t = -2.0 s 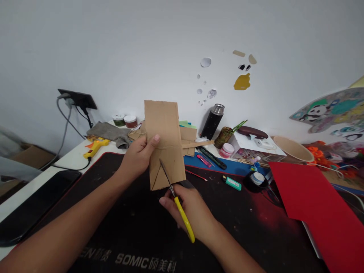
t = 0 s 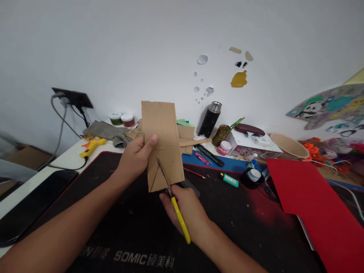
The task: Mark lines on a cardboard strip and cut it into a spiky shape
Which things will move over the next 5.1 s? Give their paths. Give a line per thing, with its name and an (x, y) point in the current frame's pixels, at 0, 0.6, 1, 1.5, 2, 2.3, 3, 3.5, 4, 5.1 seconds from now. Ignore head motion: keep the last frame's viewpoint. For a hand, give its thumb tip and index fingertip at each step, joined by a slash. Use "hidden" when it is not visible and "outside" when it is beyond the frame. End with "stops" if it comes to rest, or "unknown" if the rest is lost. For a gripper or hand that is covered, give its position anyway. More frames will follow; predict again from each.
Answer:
brown cardboard strip: (162, 145) (162, 144) (159, 142) (160, 144) (161, 144) (161, 145) (128, 119) (135, 124) (149, 135) (165, 145)
scissors with yellow and red handles: (173, 199) (172, 200) (174, 198) (174, 199) (174, 198) (175, 198) (171, 198) (160, 203) (160, 203) (166, 205)
left hand: (160, 133)/(159, 146) (160, 134)/(160, 143) (155, 132)/(156, 142) (156, 132)/(157, 139) (158, 132)/(159, 139) (158, 134)/(159, 140) (118, 111)/(124, 119) (128, 113)/(133, 119) (144, 124)/(147, 129) (163, 138)/(160, 144)
right hand: (162, 196)/(164, 202) (149, 210)/(160, 207) (147, 212)/(159, 201) (146, 216)/(157, 199) (147, 211)/(159, 200) (155, 199)/(165, 204) (158, 200)/(162, 201) (153, 218)/(158, 195) (164, 204)/(159, 198) (175, 174)/(171, 183)

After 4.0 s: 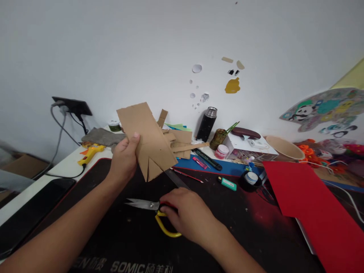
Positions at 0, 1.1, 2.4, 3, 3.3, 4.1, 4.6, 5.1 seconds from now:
brown cardboard strip: (147, 141) (162, 151) (165, 156) (161, 149) (165, 153) (159, 149) (165, 155) (162, 150)
left hand: (141, 131)/(144, 136) (159, 144)/(157, 150) (161, 149)/(160, 155) (160, 148)/(159, 152) (160, 146)/(161, 150) (158, 148)/(159, 151) (159, 147)/(161, 148) (159, 146)/(159, 151)
right hand: (162, 210)/(156, 204) (172, 180)/(169, 189) (172, 179)/(167, 182) (172, 179)/(165, 186) (171, 180)/(164, 184) (170, 182)/(163, 191) (170, 182)/(162, 186) (169, 181)/(163, 191)

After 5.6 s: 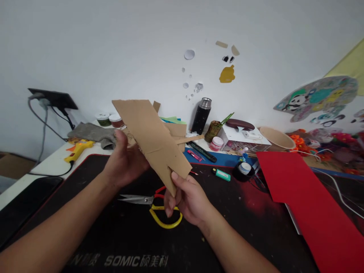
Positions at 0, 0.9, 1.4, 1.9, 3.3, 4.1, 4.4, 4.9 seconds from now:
brown cardboard strip: (154, 142) (140, 135) (152, 140) (151, 141) (144, 138) (155, 150) (155, 152) (159, 154)
left hand: (124, 127)/(162, 131) (142, 131)/(139, 128) (156, 143)/(155, 139) (164, 147)/(160, 146) (155, 140)/(152, 136) (161, 152)/(160, 145) (159, 153)/(160, 146) (163, 148)/(166, 148)
right hand: (172, 172)/(163, 183) (175, 164)/(167, 175) (176, 163)/(166, 178) (171, 164)/(165, 182) (175, 166)/(174, 171) (165, 174)/(168, 162) (158, 183)/(163, 161) (169, 179)/(162, 169)

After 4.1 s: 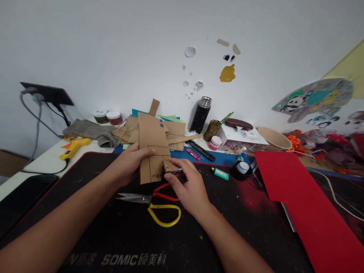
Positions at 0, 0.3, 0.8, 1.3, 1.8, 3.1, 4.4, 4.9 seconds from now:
brown cardboard strip: (154, 149) (154, 151) (158, 152) (171, 148) (173, 152) (158, 144) (165, 148) (163, 151)
left hand: (160, 151)/(159, 144) (158, 151)/(159, 144) (162, 147)/(165, 147) (172, 160)/(169, 148) (175, 155)/(165, 146) (160, 142)/(153, 136) (163, 145)/(160, 142) (163, 144)/(159, 143)
right hand: (164, 173)/(167, 161) (157, 182)/(162, 160) (168, 178)/(161, 167) (173, 170)/(166, 164) (172, 171)/(165, 168) (155, 180)/(153, 184) (159, 176)/(153, 178) (157, 177)/(154, 182)

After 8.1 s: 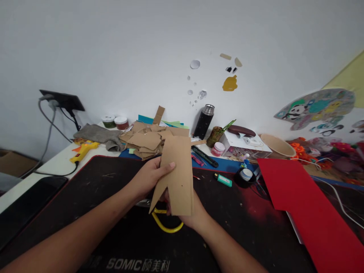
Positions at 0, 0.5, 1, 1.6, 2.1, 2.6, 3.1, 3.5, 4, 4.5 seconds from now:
brown cardboard strip: (176, 174) (173, 167) (168, 159) (151, 141) (135, 130) (164, 172) (165, 175) (160, 159) (169, 162) (169, 160)
small triangular cardboard piece: hidden hidden (157, 199) (160, 187) (148, 207) hidden hidden hidden hidden hidden
left hand: (181, 164)/(177, 166) (177, 160)/(172, 161) (169, 150)/(165, 152) (153, 136)/(149, 136) (135, 127)/(131, 129) (167, 159)/(163, 167) (170, 165)/(167, 172) (162, 149)/(156, 158) (155, 142)/(155, 156) unknown
right hand: (171, 180)/(167, 191) (152, 193)/(159, 193) (155, 193)/(159, 199) (156, 188)/(165, 201) (145, 214)/(165, 221) (162, 196)/(155, 198) (161, 193)/(154, 191) (172, 172)/(170, 188) (171, 172)/(166, 181) (171, 173)/(167, 181)

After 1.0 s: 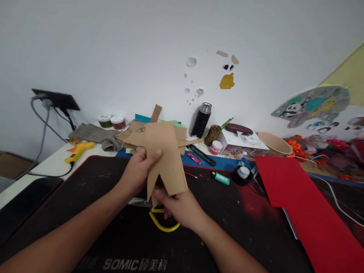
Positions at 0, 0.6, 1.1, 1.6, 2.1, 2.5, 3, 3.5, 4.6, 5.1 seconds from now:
brown cardboard strip: (165, 158) (147, 140) (130, 130) (160, 172) (161, 174) (157, 158) (166, 161) (166, 159) (168, 155) (168, 155)
small triangular cardboard piece: (155, 199) (157, 187) (145, 207) hidden hidden hidden hidden hidden hidden hidden
left hand: (165, 150)/(162, 151) (149, 135)/(145, 135) (130, 126)/(126, 128) (164, 158)/(160, 166) (167, 164)/(163, 171) (158, 148)/(153, 158) (152, 141)/(152, 155) unknown
right hand: (152, 193)/(156, 198) (152, 188)/(162, 201) (141, 214)/(162, 220) (160, 195)/(152, 197) (158, 193)/(151, 191) (168, 171)/(167, 187) (168, 172)/(163, 180) (168, 172)/(164, 180) (164, 175)/(163, 186) (168, 174)/(166, 178)

